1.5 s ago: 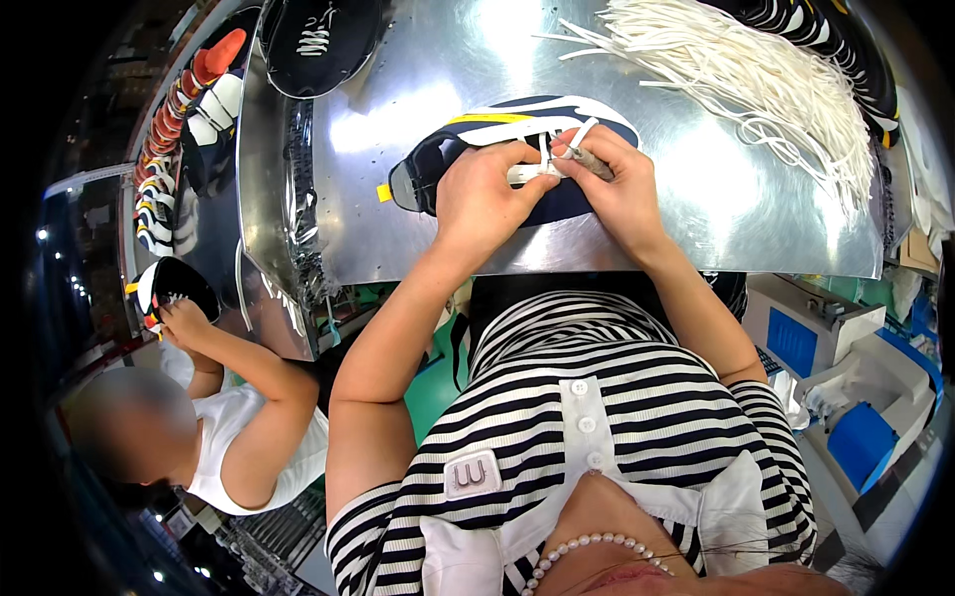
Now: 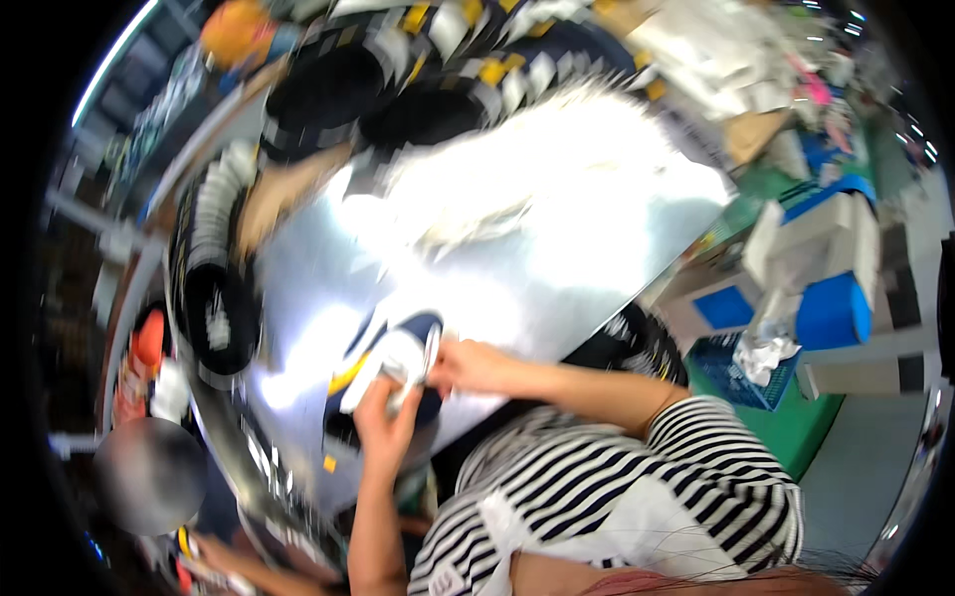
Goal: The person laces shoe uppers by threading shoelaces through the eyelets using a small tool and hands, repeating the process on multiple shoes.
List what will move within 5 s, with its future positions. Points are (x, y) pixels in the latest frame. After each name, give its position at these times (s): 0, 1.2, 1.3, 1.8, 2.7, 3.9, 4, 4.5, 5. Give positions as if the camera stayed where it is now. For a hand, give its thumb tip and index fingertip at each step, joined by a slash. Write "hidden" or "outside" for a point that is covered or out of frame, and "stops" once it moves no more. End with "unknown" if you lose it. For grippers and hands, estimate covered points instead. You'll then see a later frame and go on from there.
navy, white and yellow shoe upper: (384, 380) (391, 387) (387, 389) (402, 377) (402, 398) (407, 389) (405, 386) stops
small lacing awl: hidden hidden hidden hidden (416, 347) hidden hidden (425, 343) (418, 381)
white shoelace: (425, 355) (420, 396) (419, 398) (420, 359) (424, 382) (431, 387) (397, 374) (421, 382) (409, 393)
left hand: (415, 394)/(405, 391) (425, 407)/(419, 405) (427, 405)/(420, 403) (437, 395)/(427, 393) (407, 380)/(374, 372) (414, 389)/(388, 375) (408, 387)/(385, 371) (403, 382)/(362, 369) (404, 390)/(369, 364)
right hand: (428, 377)/(432, 375) (433, 380)/(412, 371) (422, 391)/(401, 384) (406, 330)/(397, 326) (402, 367)/(395, 359) (424, 375)/(423, 362) (419, 376)/(412, 358) (418, 352)/(411, 343) (425, 381)/(406, 377)

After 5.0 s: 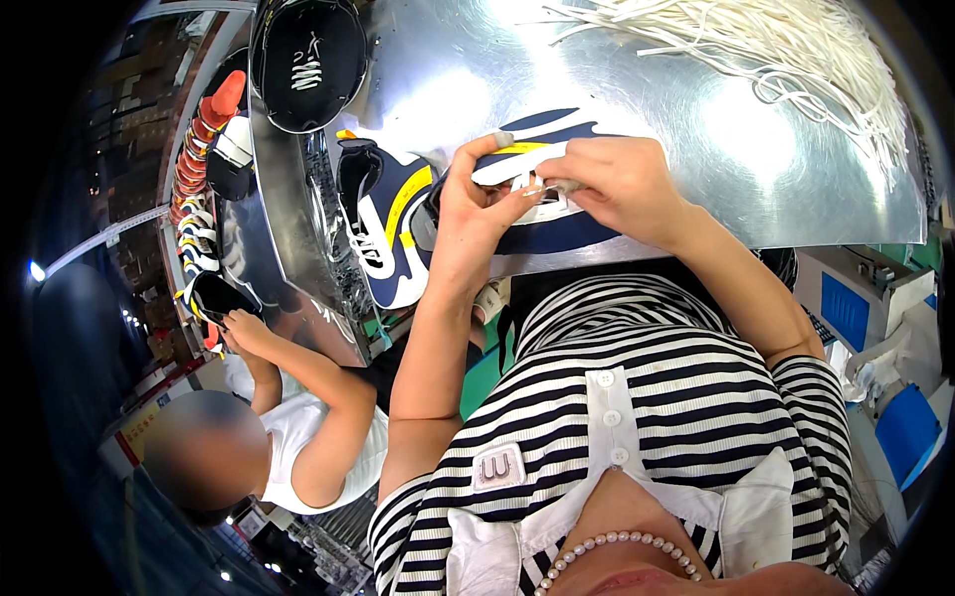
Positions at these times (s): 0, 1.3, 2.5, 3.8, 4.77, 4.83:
navy, white and yellow shoe upper: (534, 182) (534, 169) (545, 159) (551, 229) (534, 221) (534, 223)
small lacing awl: (561, 185) (634, 195) (630, 199) (630, 198) (630, 181) (626, 179)
white shoelace: (543, 194) (572, 163) (574, 152) (587, 199) (558, 193) (558, 195)
left hand: (538, 188)/(503, 141) (546, 204)/(524, 182) (565, 191)/(543, 175) (568, 258)/(514, 255) (545, 185)/(548, 179) (540, 186)/(543, 175)
right hand: (568, 188)/(549, 174) (606, 198)/(605, 188) (599, 196)/(611, 194) (611, 212)/(604, 195) (609, 192)/(604, 179) (609, 184)/(606, 170)

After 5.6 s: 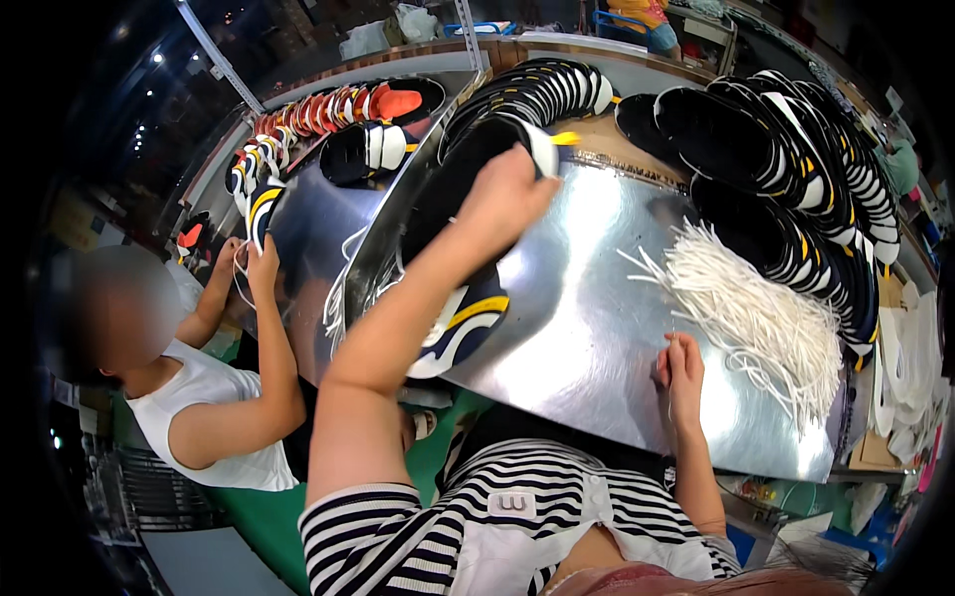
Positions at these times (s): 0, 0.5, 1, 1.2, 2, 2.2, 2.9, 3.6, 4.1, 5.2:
navy, white and yellow shoe upper: (470, 179) (500, 170) (485, 169) stops
navy, white and yellow shoe upper: (460, 320) (460, 320) (460, 320) (455, 335) (522, 366) (517, 326) (520, 293) (561, 338) (576, 335) (634, 397)
small lacing awl: (666, 365) (660, 363) (654, 361) (652, 361) (597, 343) (622, 349) (669, 342) (683, 351) stops
left hand: (556, 183)/(532, 167) (541, 166)/(508, 133) (443, 304)/(431, 280) (442, 292)/(429, 279) (515, 310)/(531, 315) (478, 276)/(505, 275) (450, 253)/(487, 253) (491, 306)/(525, 302) (519, 335)/(553, 300) (582, 313)/(616, 321)
right hand: (670, 344)/(660, 339) (667, 361)/(662, 356) (654, 355)/(651, 354) (651, 353)/(650, 348) (596, 344)/(586, 341) (619, 344)/(616, 336) (665, 343)/(669, 323) (632, 341)/(623, 312) (656, 344)/(631, 316) (618, 348)/(622, 341)

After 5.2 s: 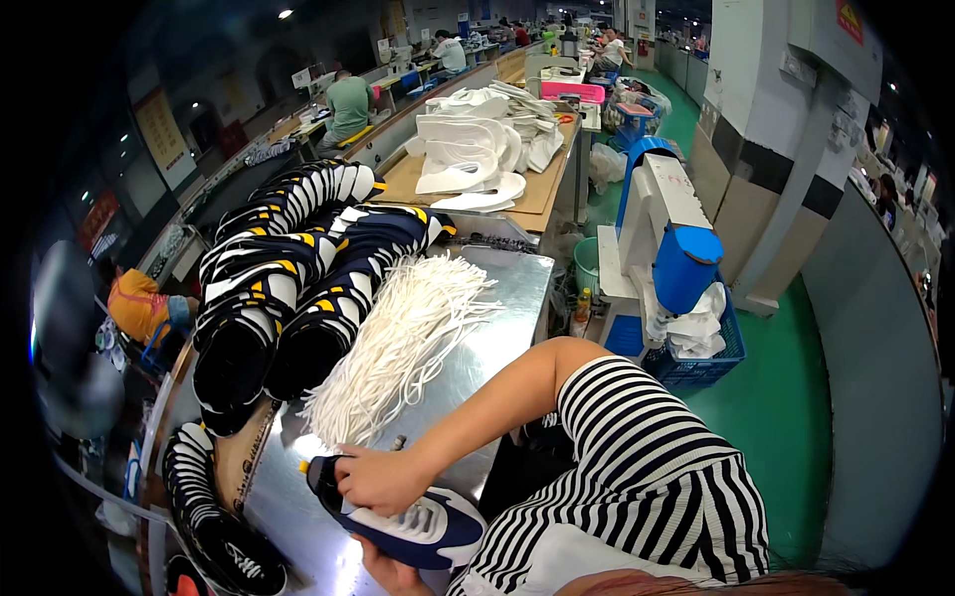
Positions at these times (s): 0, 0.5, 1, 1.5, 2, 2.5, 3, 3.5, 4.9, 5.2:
navy, white and yellow shoe upper: (403, 519) (392, 499) (411, 531) (388, 531) (402, 526) (413, 530) (416, 522) (424, 514) (295, 587) (256, 575)
left hand: (350, 533)/(361, 504) (353, 523)/(360, 501) (363, 531)/(369, 509) (343, 554)/(350, 521) (359, 548)/(366, 516) (369, 550)/(378, 520) (375, 547)/(383, 517) (382, 550)/(366, 547) (299, 565)/(279, 562) (243, 545)/(239, 547)
right hand: (373, 516)/(370, 509) (412, 502)/(409, 490) (391, 501)/(386, 497) (401, 519)/(385, 521) (405, 506)/(399, 509) (424, 524)/(413, 527) (430, 504)/(426, 507) (403, 479)/(399, 487) (405, 453)/(387, 446) (394, 435)/(386, 432)

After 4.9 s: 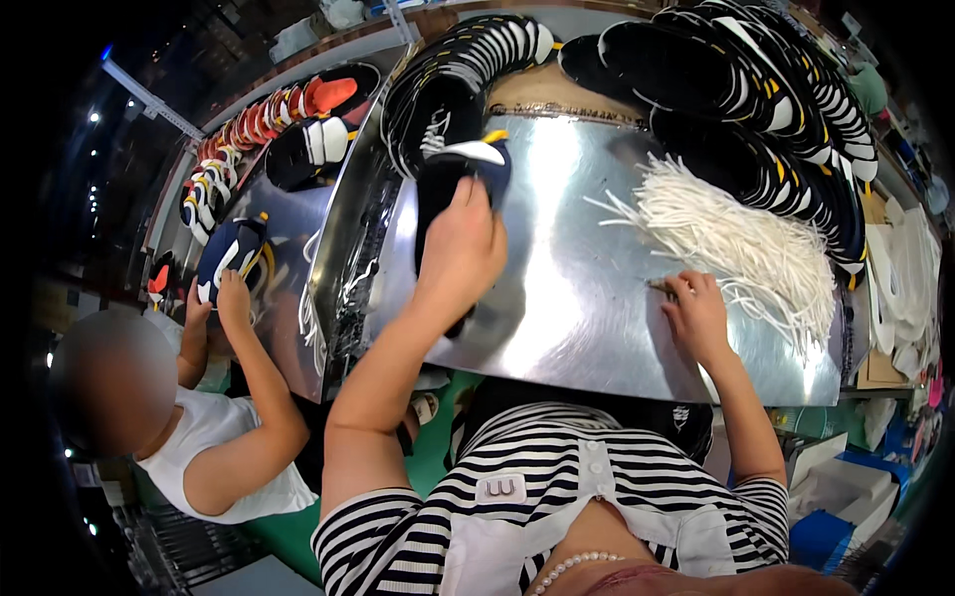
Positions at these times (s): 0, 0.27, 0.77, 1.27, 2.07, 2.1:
navy, white and yellow shoe upper: (455, 216) (415, 154) (417, 166) stops
stack of nested shoe uppers: (713, 74) (713, 74) (713, 74) (745, 76) (620, 108) (615, 110)
left hand: (491, 213)/(479, 187) (443, 129)/(437, 126) (625, 171)/(628, 134) (770, 75)/(755, 79) (616, 108)/(607, 107) (622, 114)/(615, 113)
right hand: (666, 299)/(669, 277) (680, 282)/(682, 271) (710, 189)/(712, 178) (802, 129)/(822, 122) (685, 144)/(703, 117) (688, 149)/(708, 121)

